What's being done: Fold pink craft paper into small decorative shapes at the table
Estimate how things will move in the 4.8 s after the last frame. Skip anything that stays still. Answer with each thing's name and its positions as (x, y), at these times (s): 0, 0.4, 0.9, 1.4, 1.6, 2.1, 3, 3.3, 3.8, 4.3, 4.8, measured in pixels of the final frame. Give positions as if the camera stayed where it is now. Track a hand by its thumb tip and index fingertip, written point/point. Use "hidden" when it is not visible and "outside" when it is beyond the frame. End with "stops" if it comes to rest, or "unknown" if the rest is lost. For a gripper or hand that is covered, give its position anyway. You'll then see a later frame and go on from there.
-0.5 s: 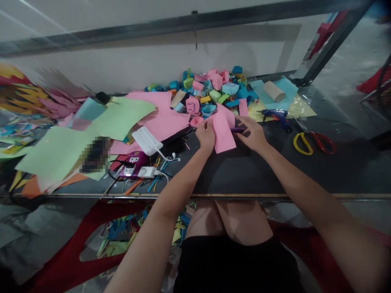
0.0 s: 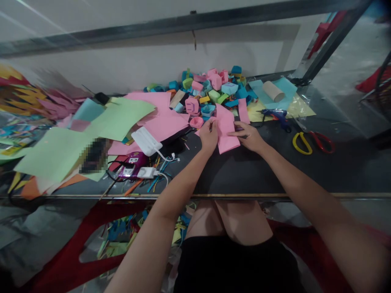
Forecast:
pink paper rectangle: (227, 136) (227, 135) (229, 127) (231, 126) (232, 127) (233, 128) (236, 131) (236, 132) (231, 132) stops
left hand: (215, 119)/(218, 123) (217, 119)/(218, 127) (219, 119)/(221, 124) (221, 124)/(223, 123) (222, 124)/(225, 123) (226, 122)/(226, 124) (231, 125)/(231, 128) (230, 124)/(230, 131) (227, 122)/(225, 132) (223, 120)/(224, 127) (225, 120)/(223, 130)
right hand: (232, 137)/(227, 136) (232, 138)/(227, 136) (235, 130)/(233, 137) (236, 126)/(240, 134) (235, 125)/(238, 118) (234, 128)/(233, 127) (243, 121)/(238, 126) (241, 122)/(237, 127) (236, 127)/(240, 127) (234, 127)/(236, 131) (239, 123)/(238, 126)

